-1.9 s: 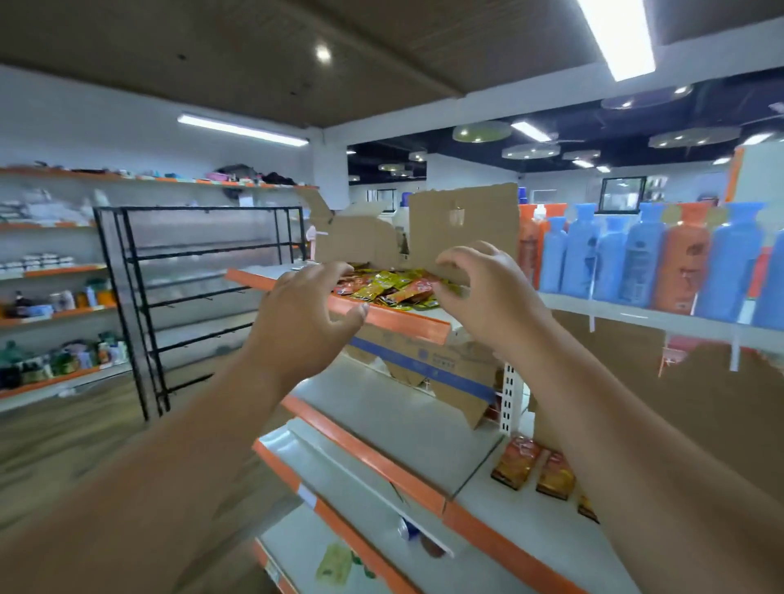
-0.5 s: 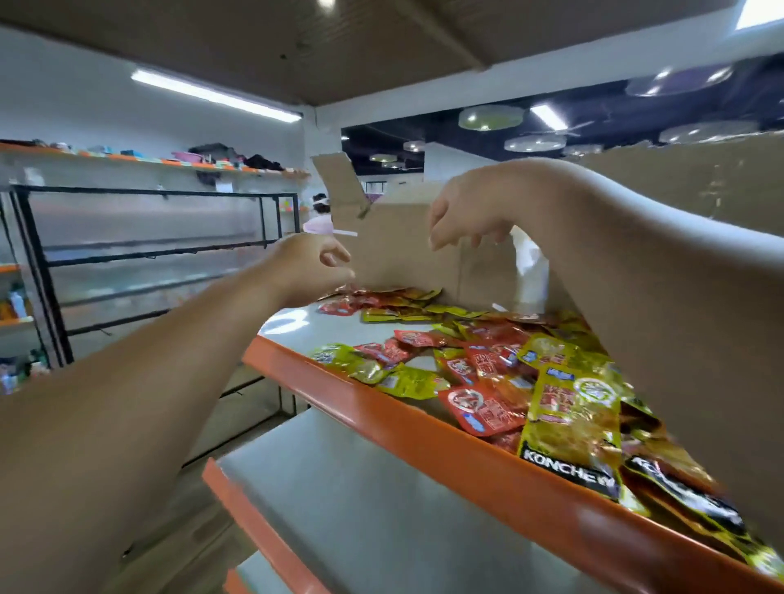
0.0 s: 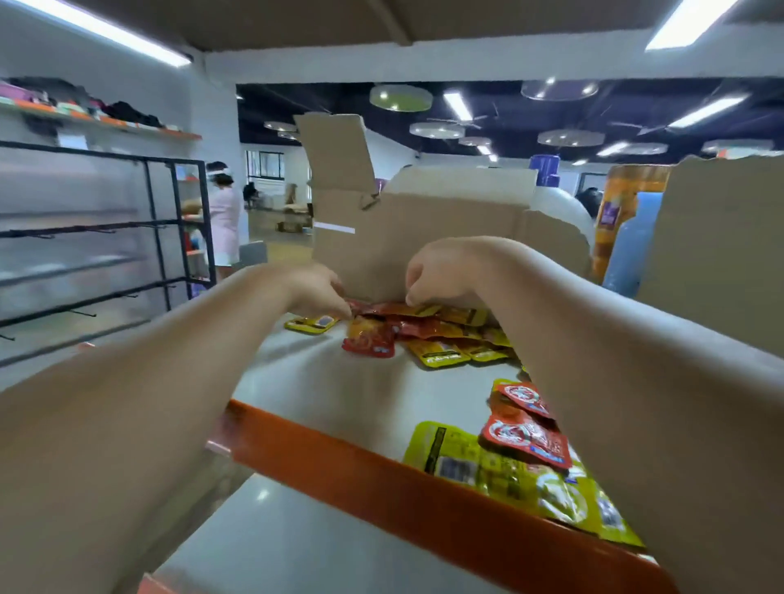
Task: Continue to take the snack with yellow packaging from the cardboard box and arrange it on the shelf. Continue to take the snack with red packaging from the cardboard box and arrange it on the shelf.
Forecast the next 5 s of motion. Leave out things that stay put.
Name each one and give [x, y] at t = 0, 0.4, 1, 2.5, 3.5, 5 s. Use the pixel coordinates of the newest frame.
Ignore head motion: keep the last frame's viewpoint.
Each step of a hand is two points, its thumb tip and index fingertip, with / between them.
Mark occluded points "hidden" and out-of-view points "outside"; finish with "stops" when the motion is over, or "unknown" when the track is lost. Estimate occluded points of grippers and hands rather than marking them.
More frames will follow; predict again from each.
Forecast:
red snack packet: [314, 322] [319, 320] [327, 317] [461, 259] hidden outside
red snack packet: [399, 310] [381, 310] [393, 302] [531, 264] hidden outside
left hand: [354, 317]/[341, 306] [334, 311]/[353, 309] [316, 307]/[314, 315] [467, 293]/[444, 255] unknown
right hand: [409, 300]/[415, 299] [416, 317]/[411, 315] [421, 286]/[414, 297] [527, 282]/[547, 261] unknown

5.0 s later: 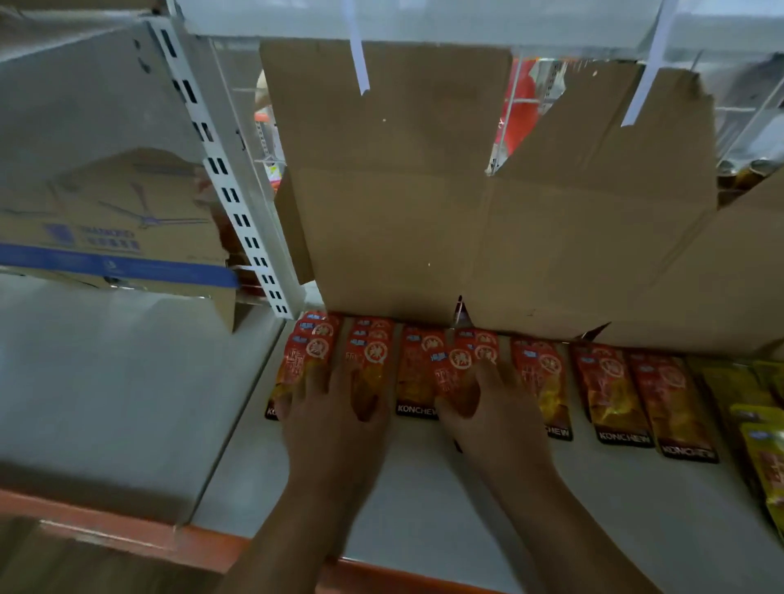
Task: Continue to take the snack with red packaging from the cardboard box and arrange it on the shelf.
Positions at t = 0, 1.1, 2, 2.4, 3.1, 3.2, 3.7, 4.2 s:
red snack packet: [456, 375] [442, 375] [456, 427] [457, 457] [434, 443] [430, 435] [432, 397] [431, 377]
left hand: [389, 386]/[352, 350] [385, 387]/[355, 358] [421, 445]/[419, 429] [432, 470]/[430, 443] [448, 473]/[415, 419] [443, 462]/[409, 412] [450, 410]/[415, 376] [451, 391]/[420, 364]
right hand: [436, 398]/[464, 375] [426, 395]/[456, 376] [437, 447]/[461, 422] [439, 475]/[462, 454] [460, 497]/[443, 454] [469, 490]/[455, 457] [482, 507]/[496, 495] [481, 509]/[488, 484]

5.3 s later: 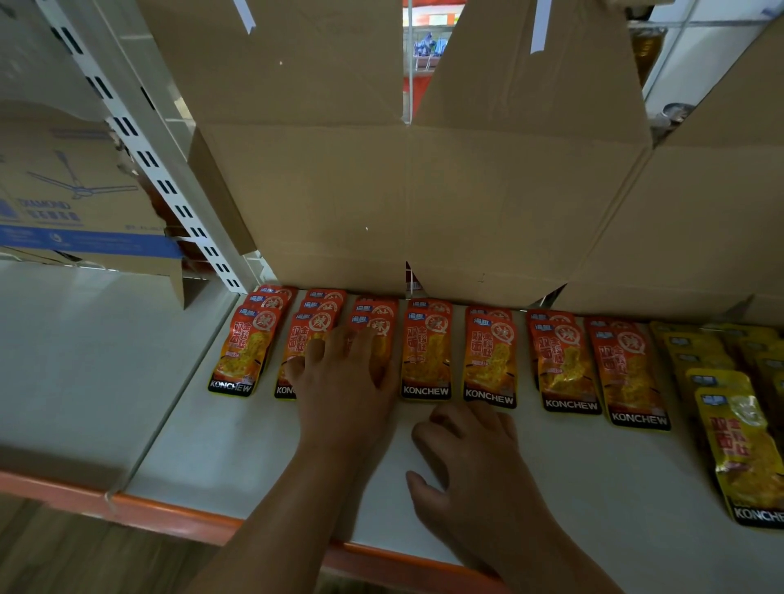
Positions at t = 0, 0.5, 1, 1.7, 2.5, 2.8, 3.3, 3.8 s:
left hand: [394, 355]/[366, 334] [354, 419]/[334, 368] outside unknown
right hand: [410, 476]/[423, 450] [382, 472]/[389, 428] outside unknown

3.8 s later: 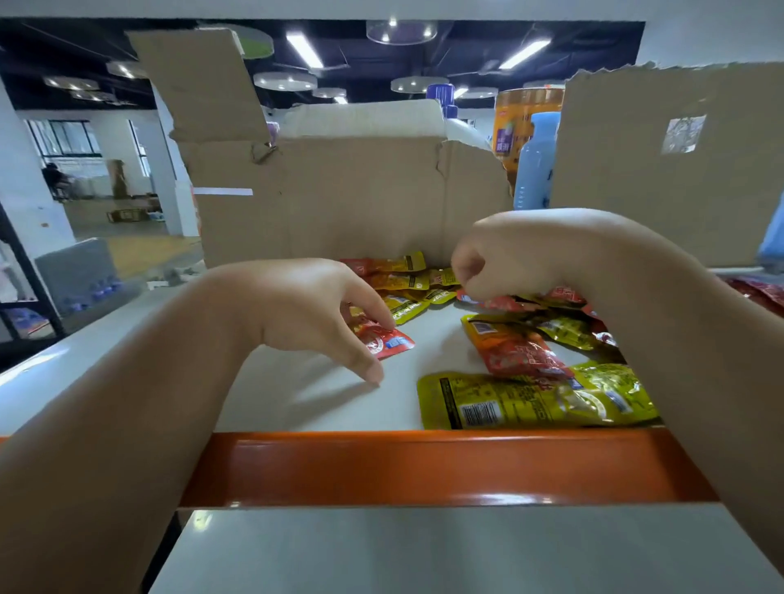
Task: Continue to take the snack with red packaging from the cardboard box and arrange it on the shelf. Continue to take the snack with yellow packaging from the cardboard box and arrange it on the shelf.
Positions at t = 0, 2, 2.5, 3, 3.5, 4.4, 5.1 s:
red snack packet: [377, 338] [361, 304] [601, 228] hidden hidden outside outside
red snack packet: [505, 303] [496, 314] [710, 207] hidden hidden outside outside
left hand: [385, 379]/[394, 336] [381, 310]/[369, 294] [590, 274]/[572, 224] outside outside outside outside
right hand: [473, 287]/[486, 300] [469, 326]/[473, 303] [689, 236]/[710, 212] unknown

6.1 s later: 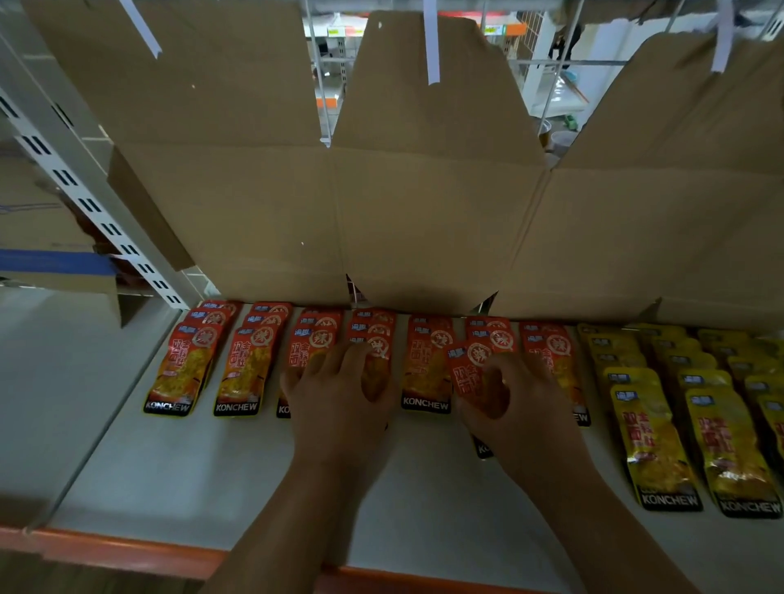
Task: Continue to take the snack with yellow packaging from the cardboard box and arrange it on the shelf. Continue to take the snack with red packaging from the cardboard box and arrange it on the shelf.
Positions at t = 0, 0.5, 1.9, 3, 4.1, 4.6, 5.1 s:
red snack packet: [477, 380] [480, 383] [445, 376] [442, 371] [441, 371] [438, 394] hidden
left hand: [390, 373]/[368, 355] [395, 379]/[380, 359] [465, 402]/[424, 356] [464, 391]/[428, 349] [466, 387]/[428, 351] [432, 436]/[410, 383] outside
right hand: [456, 403]/[482, 373] [460, 405]/[486, 374] [514, 451]/[505, 417] [524, 451]/[519, 434] [527, 452]/[519, 436] [488, 447]/[480, 409] [95, 454]/[112, 338]

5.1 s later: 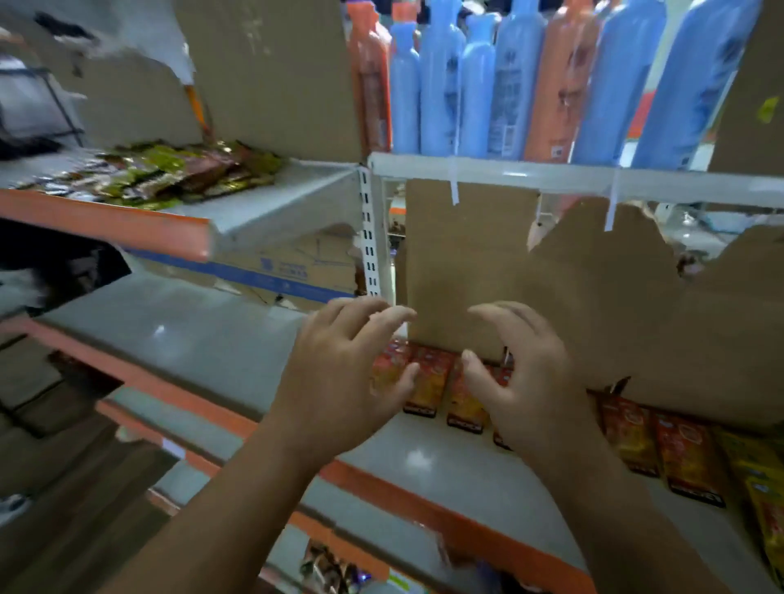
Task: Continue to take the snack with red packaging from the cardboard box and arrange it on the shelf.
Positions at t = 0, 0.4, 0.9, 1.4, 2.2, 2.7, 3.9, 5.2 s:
red snack packet: hidden hidden hidden hidden [59, 149] [58, 153] [45, 158] outside
yellow snack packet: hidden hidden hidden hidden [114, 141] [108, 151] [88, 134] outside
left hand: [409, 362]/[402, 313] outside outside outside [70, 146]/[89, 136] [79, 153]/[94, 148] [61, 163]/[78, 151] outside
right hand: [468, 351]/[467, 313] [65, 189]/[53, 118] outside outside/[12, 69] [102, 121]/[125, 122] [106, 145]/[120, 150] [85, 137]/[99, 125] outside/[3, 0]

